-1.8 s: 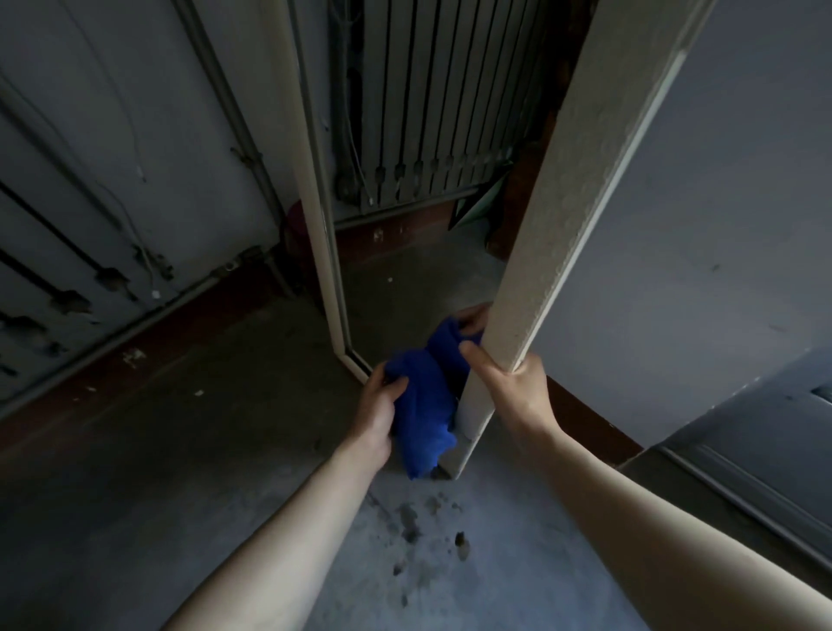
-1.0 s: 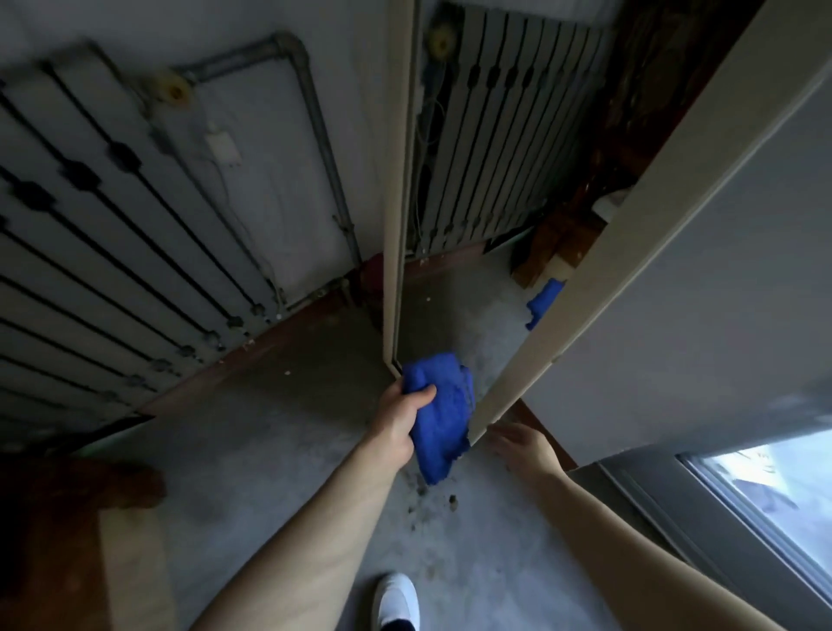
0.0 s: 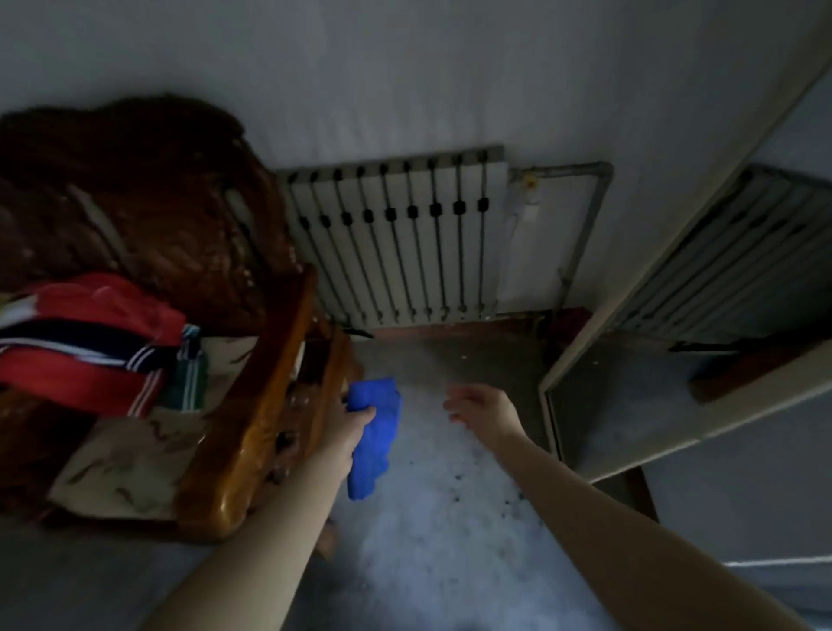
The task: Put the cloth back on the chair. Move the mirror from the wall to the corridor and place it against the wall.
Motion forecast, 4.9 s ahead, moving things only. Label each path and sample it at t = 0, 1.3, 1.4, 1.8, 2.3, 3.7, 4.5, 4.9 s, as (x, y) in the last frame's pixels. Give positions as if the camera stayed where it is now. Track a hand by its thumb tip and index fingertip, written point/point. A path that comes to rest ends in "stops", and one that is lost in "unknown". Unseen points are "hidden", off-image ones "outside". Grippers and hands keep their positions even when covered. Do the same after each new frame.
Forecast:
blue cloth: (373, 433) (200, 472) stops
tall white-framed mirror: (722, 267) (722, 267) (722, 267) (722, 267) (722, 267) outside outside outside
left hand: (373, 405)/(352, 387) (245, 428)/(238, 411) (266, 412)/(261, 395) (391, 365)/(388, 344) (576, 303)/(572, 275) outside outside outside
right hand: (457, 409)/(447, 399) (324, 419)/(311, 410) (348, 409)/(339, 398) (482, 386)/(475, 368) (815, 350)/(803, 325) outside outside outside

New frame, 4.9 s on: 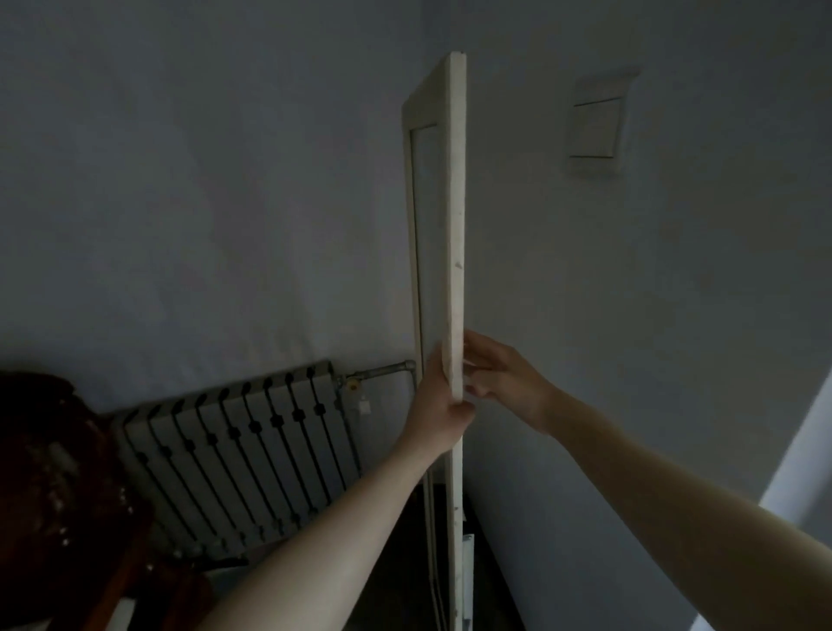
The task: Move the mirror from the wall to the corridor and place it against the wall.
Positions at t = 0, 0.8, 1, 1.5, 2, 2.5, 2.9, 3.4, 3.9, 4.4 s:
tall white-framed mirror: (439, 384) (362, 375) (341, 375) (302, 384) (307, 384) (310, 372) (312, 378) (252, 433) (195, 506) (94, 614)
left hand: (467, 401)/(471, 365) (343, 400)/(361, 364) (314, 405)/(329, 371) (258, 416)/(267, 385) (234, 422)/(242, 393) (248, 421)/(240, 417) (250, 422)/(238, 420) (129, 519)/(116, 520) outside outside
right hand: (481, 389)/(454, 335) (373, 343)/(377, 314) (361, 340)/(364, 314) (343, 341)/(341, 322) (383, 308)/(384, 315) (373, 316)/(384, 342) (372, 315)/(378, 340) (318, 360)/(316, 364) (246, 426)/(261, 424) (163, 484)/(182, 480)

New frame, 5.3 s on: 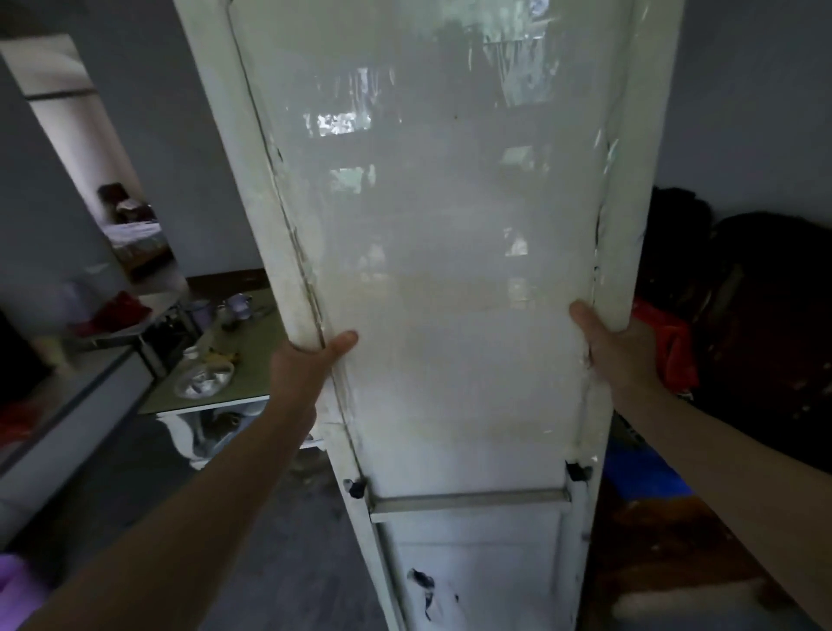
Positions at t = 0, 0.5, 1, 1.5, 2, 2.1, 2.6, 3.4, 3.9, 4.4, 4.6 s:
tall white-framed mirror: (462, 345) (415, 267) (409, 218) (403, 197) (402, 186) (399, 184) (390, 181) (393, 175) (387, 169) (378, 166) (374, 167)
left hand: (355, 335)/(336, 334) (340, 261)/(326, 263) (355, 221)/(343, 225) (362, 198)/(356, 198) (369, 188)/(361, 190) (367, 187)/(359, 190) (365, 184)/(361, 186) (375, 177)/(372, 179) (370, 168)/(369, 171) (364, 166)/(361, 170) (359, 167)/(357, 170)
right hand: (573, 303)/(579, 317) (484, 232)/(490, 249) (455, 192)/(460, 201) (436, 179)/(442, 187) (431, 171)/(434, 175) (425, 168)/(428, 172) (414, 170)/(416, 175) (409, 164)/(412, 168) (400, 160)/(405, 167) (390, 156)/(395, 164) (386, 157)/(389, 163)

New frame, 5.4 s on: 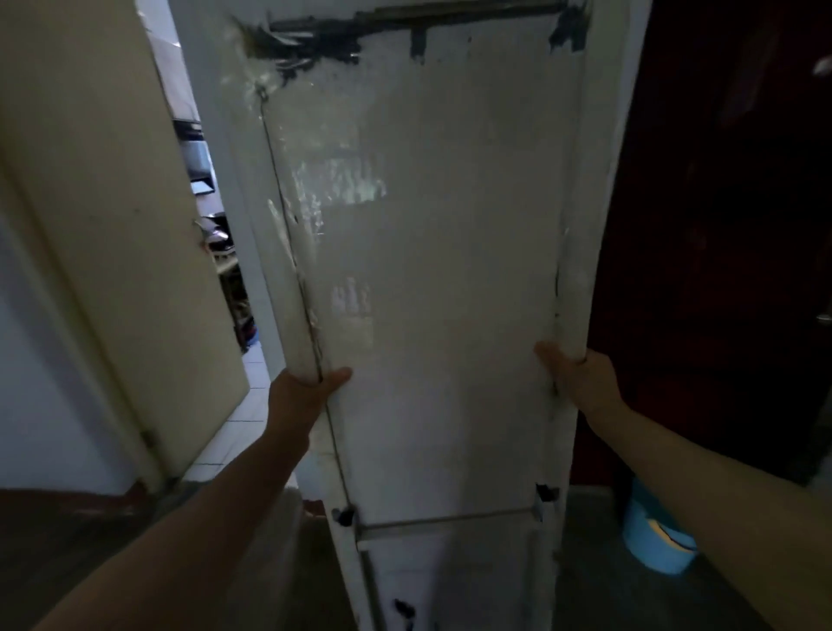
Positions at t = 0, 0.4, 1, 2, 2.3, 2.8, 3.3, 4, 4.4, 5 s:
tall white-framed mirror: (439, 375) (378, 330) (324, 316) (301, 340) (299, 351) (299, 348) (292, 351) (295, 352) (312, 342) (381, 313)
left hand: (351, 370)/(330, 367) (308, 341)/(288, 348) (269, 331)/(246, 347) (285, 376)/(269, 386) (288, 393)/(283, 393) (298, 383)/(289, 392) (305, 384)/(291, 408) (315, 389)/(311, 398) (340, 373)/(341, 373) (380, 350)/(375, 352)
right hand: (538, 340)/(547, 358) (441, 296)/(450, 309) (366, 283)/(375, 293) (307, 302)/(313, 311) (298, 312)/(311, 318) (293, 303)/(281, 306) (284, 303)/(272, 302) (283, 310)/(269, 306) (295, 307)/(281, 302) (389, 306)/(351, 279)

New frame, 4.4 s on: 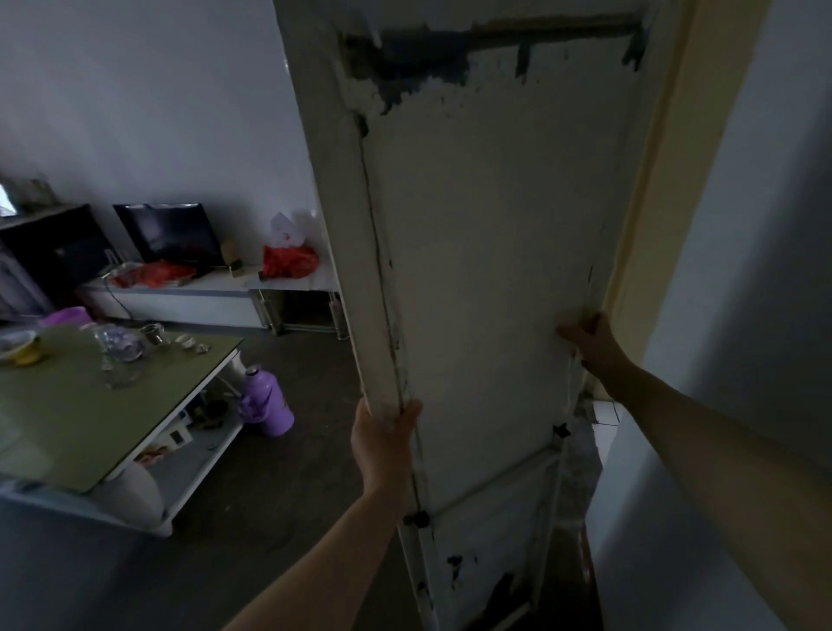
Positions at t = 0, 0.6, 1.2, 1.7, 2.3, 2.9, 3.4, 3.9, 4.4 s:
tall white-framed mirror: (484, 364) (515, 424) (577, 443) (665, 487) (708, 494) (780, 519) (797, 519) (799, 518) (791, 546)
left hand: (419, 405)/(397, 399) (450, 445)/(436, 435) (561, 538)/(540, 457) (561, 527)/(588, 473) outside/(681, 523) outside/(786, 587) outside/(807, 618) outside/(817, 628) outside/(808, 630)
right hand: (555, 323)/(591, 312) (448, 406)/(536, 338) (507, 406)/(609, 330) (686, 441)/(709, 395) (773, 489)/(797, 470) outside outside outside outside

